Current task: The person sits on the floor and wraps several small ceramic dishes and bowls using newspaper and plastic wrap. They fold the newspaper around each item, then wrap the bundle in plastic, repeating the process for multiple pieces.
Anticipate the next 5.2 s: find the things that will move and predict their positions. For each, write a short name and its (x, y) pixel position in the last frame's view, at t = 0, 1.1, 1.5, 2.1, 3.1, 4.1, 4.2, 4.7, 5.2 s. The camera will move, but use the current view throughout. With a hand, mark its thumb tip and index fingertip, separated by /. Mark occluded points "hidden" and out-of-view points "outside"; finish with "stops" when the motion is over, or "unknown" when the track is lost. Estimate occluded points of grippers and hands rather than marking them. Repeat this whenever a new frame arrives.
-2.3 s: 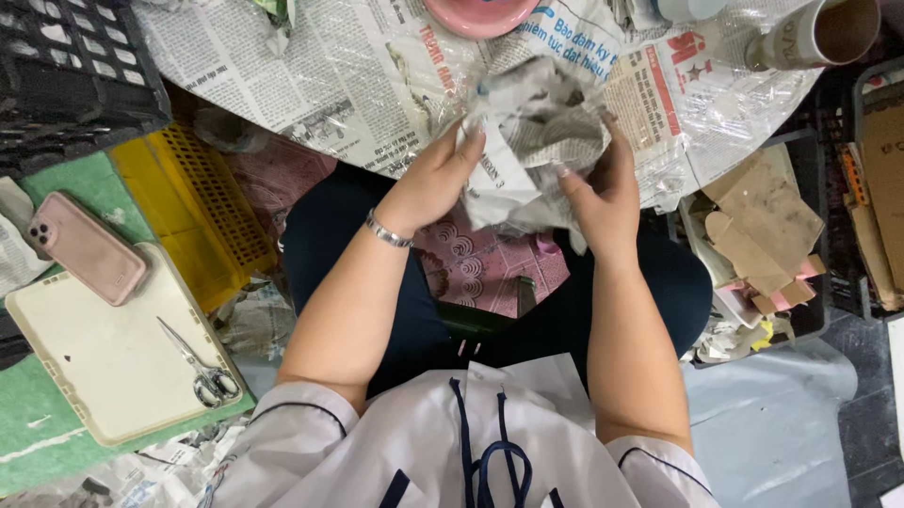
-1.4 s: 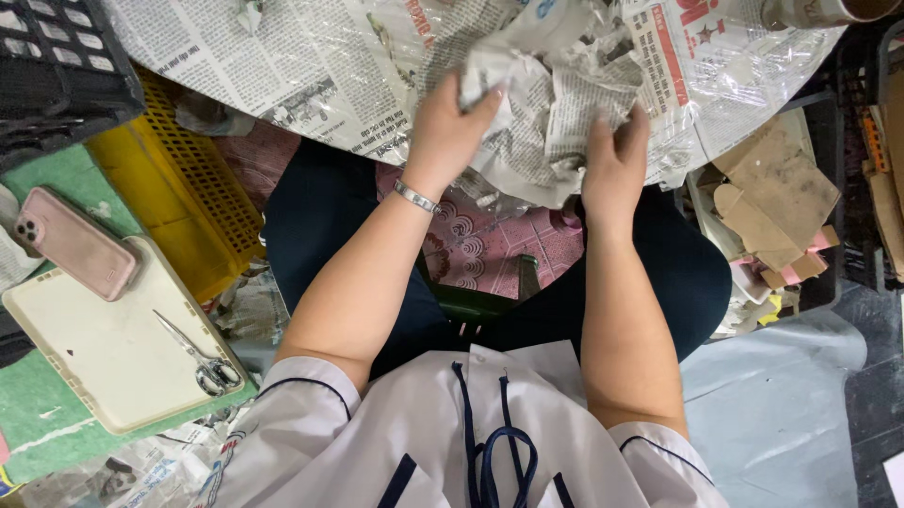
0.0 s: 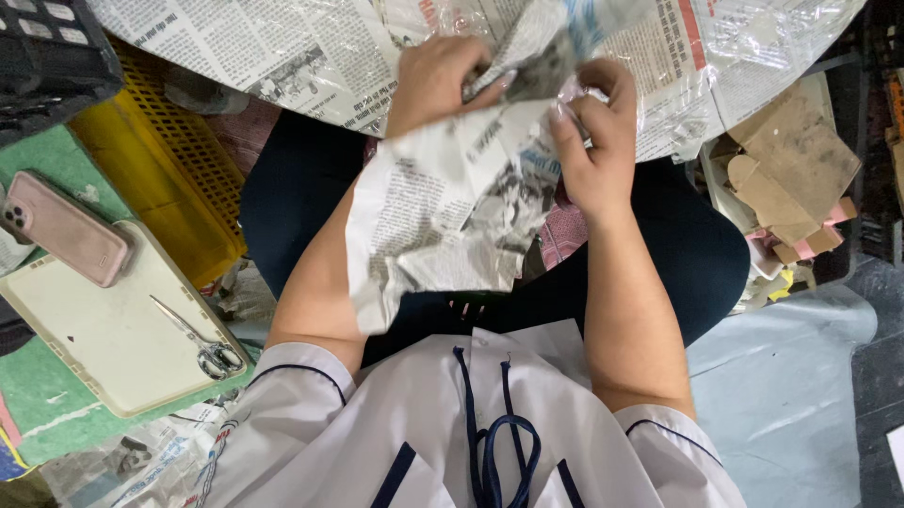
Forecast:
newspaper sheet with blue headlines: (466, 190) (536, 331) (528, 337) (512, 293) (578, 277) (608, 275) (607, 263) (599, 270) (577, 296)
left hand: (511, 79)/(487, 72) (548, 295)/(560, 252) (540, 314)/(559, 261) (541, 299)/(559, 244) (561, 274)/(570, 220) (591, 284)/(609, 231) (601, 266)/(611, 212) (553, 337)/(604, 272) (539, 295)/(582, 291)
right hand: (563, 116)/(566, 121) (686, 305)/(710, 305) (600, 345)/(603, 337) (639, 290)/(640, 283) (680, 270)/(688, 261) (666, 288)/(651, 256) (632, 283)/(635, 262) (630, 284)/(687, 271) (591, 341)/(576, 325)

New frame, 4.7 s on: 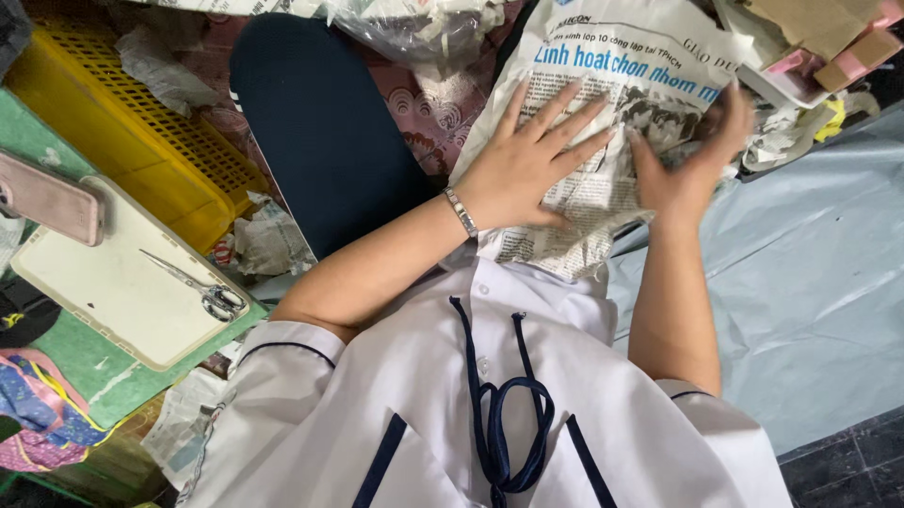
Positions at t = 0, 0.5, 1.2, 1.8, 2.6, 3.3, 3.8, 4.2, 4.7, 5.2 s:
newspaper sheet with blue headlines: (600, 134) (581, 173) (584, 176) (584, 141) (569, 133) (591, 111) (571, 134) (574, 121) (581, 136) (572, 182)
left hand: (560, 229)/(605, 134) (533, 180)/(577, 158) (495, 180)/(516, 185) (497, 191)/(489, 183) (485, 122)/(477, 119) (581, 185)/(604, 125) (554, 163)/(555, 93) (524, 121)/(487, 55) (511, 203)/(484, 145) (499, 194)/(549, 205)
right hand: (644, 145)/(713, 103) (610, 229)/(589, 213) (628, 227)/(619, 219) (623, 196)/(635, 183) (635, 155)/(638, 157) (575, 175)/(592, 143) (603, 140)/(638, 86) (582, 181)/(610, 140) (582, 181)/(571, 153) (566, 248)/(566, 223)

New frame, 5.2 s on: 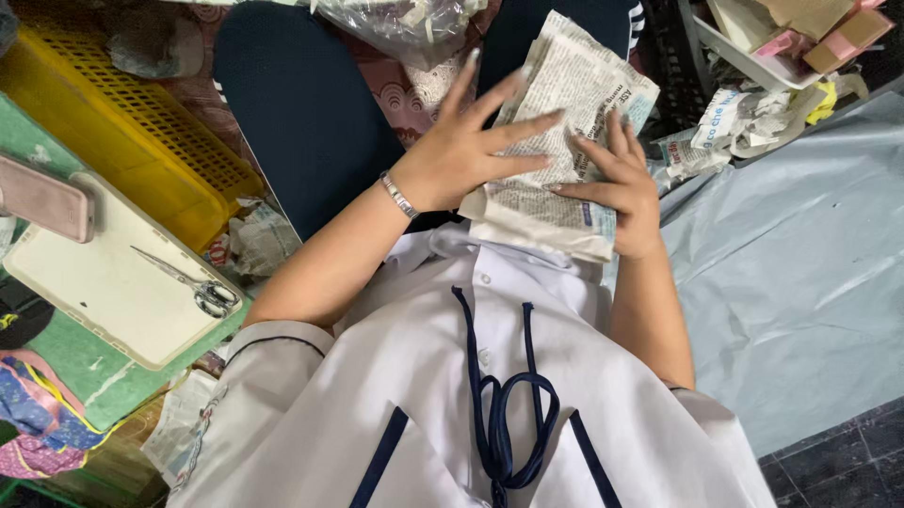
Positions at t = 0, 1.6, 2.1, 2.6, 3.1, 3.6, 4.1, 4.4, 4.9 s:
newspaper sheet with blue headlines: (565, 141) outside hidden hidden hidden hidden outside stops
left hand: (494, 159)/(544, 163) outside unknown
right hand: (564, 211)/(562, 185) outside outside outside outside outside outside outside outside

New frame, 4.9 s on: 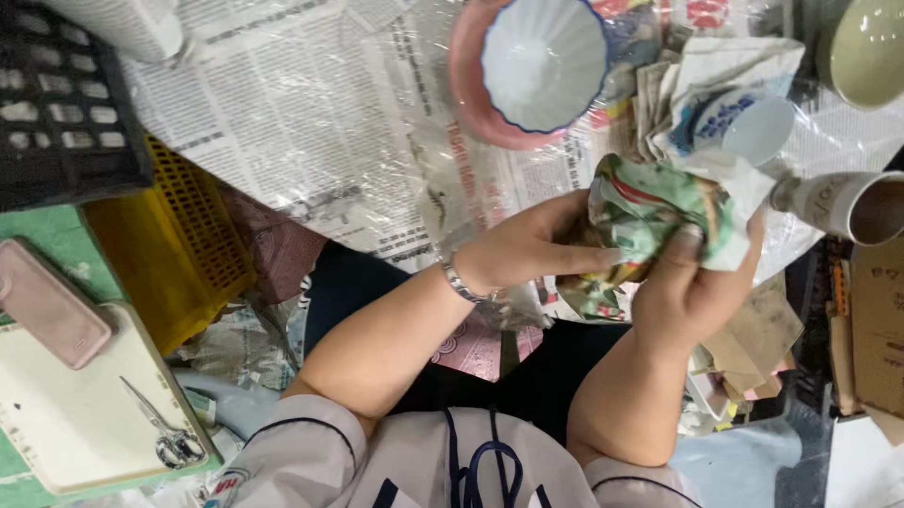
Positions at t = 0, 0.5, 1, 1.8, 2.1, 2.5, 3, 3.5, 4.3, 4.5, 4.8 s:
green colour-printed newspaper sheet: (661, 226) (674, 265) (691, 276) (727, 365) (724, 320) (682, 412) (689, 477) (533, 348) (259, 148) (334, 138) (352, 123)
small clear glass dish: hidden hidden hidden hidden hidden hidden (516, 380) (503, 266) (473, 10) hidden hidden
left hand: (609, 257)/(630, 211) (589, 286)/(628, 231) (570, 276)/(626, 211) unknown
right hand: (689, 233)/(705, 198) (741, 319)/(752, 268) (835, 335)/(775, 272) (734, 387)/(747, 337) (744, 381)/(760, 341) (759, 489)/(787, 463) outside (644, 396)/(655, 387) (495, 24)/outside unknown

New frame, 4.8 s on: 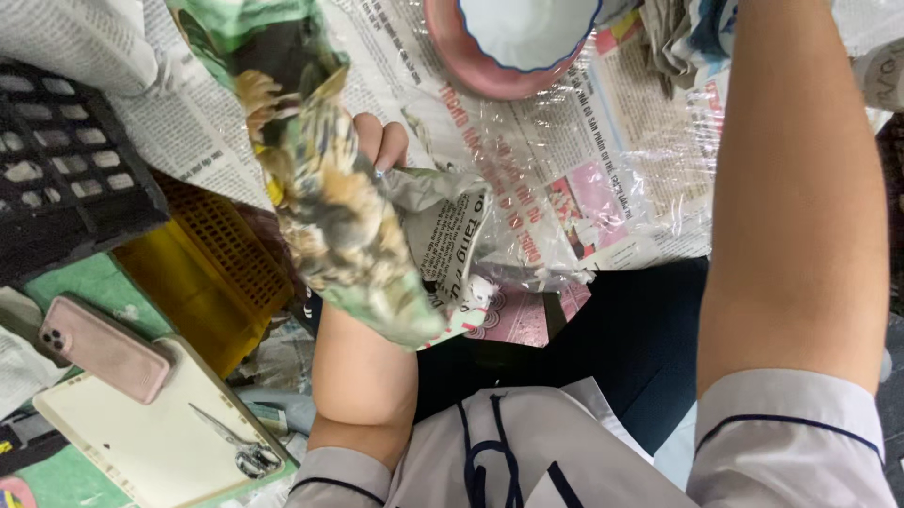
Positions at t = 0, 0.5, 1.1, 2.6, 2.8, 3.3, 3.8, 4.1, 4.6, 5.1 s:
green colour-printed newspaper sheet: (339, 183) (488, 133) (649, 398) (626, 325) (623, 322) (639, 340) (647, 353) (629, 383) (604, 377) (611, 369)
left hand: (279, 154)/(321, 152) (456, 153)/(423, 76) (586, 412)/(604, 421) (577, 333)/(565, 327) (588, 328)/(576, 316) (593, 347)/(574, 325) (627, 424)/(670, 406) (593, 392)/(634, 413) (547, 414)/(605, 420) (569, 396)/(576, 387)

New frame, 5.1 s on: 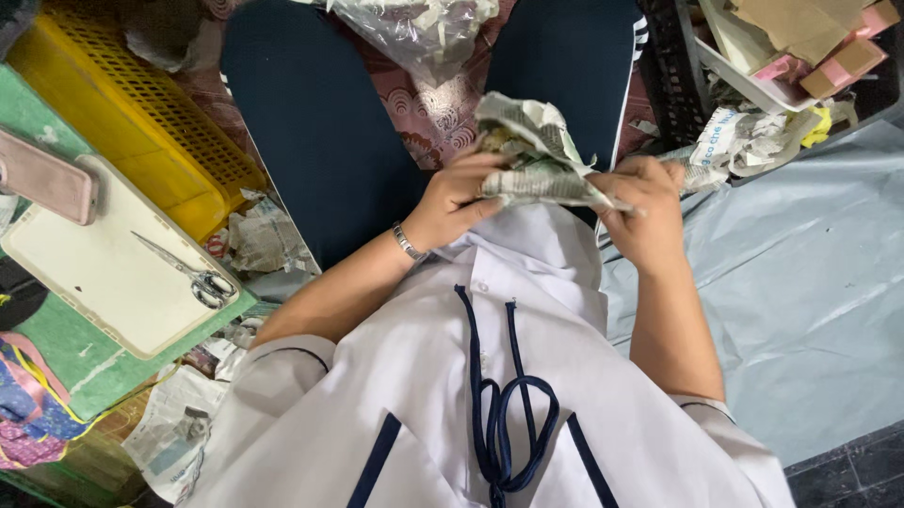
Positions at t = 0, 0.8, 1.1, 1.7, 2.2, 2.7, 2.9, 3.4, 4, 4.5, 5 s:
green colour-printed newspaper sheet: (544, 158) (517, 114) (544, 124) (558, 122) (557, 111) (565, 109) (576, 109) (564, 118) (557, 142) (552, 125) (558, 134)
left hand: (498, 203)/(508, 194) (461, 100)/(474, 103) (499, 117)/(485, 55) (514, 115)/(500, 51) (505, 91)/(495, 39) (568, 157)/(581, 92) (558, 158)/(579, 92) (566, 153)/(570, 71) (513, 135)/(478, 109) (493, 134)/(499, 125) (494, 185)/(513, 166)
right hand: (586, 200)/(586, 183) (585, 93)/(587, 85) (608, 109)/(615, 83) (595, 130)/(628, 96) (601, 114)/(658, 75) (610, 128)/(637, 81) (568, 161)/(583, 117) (575, 142)/(612, 86) (538, 204)/(549, 174) (552, 200)/(541, 165) (571, 189)/(557, 163)

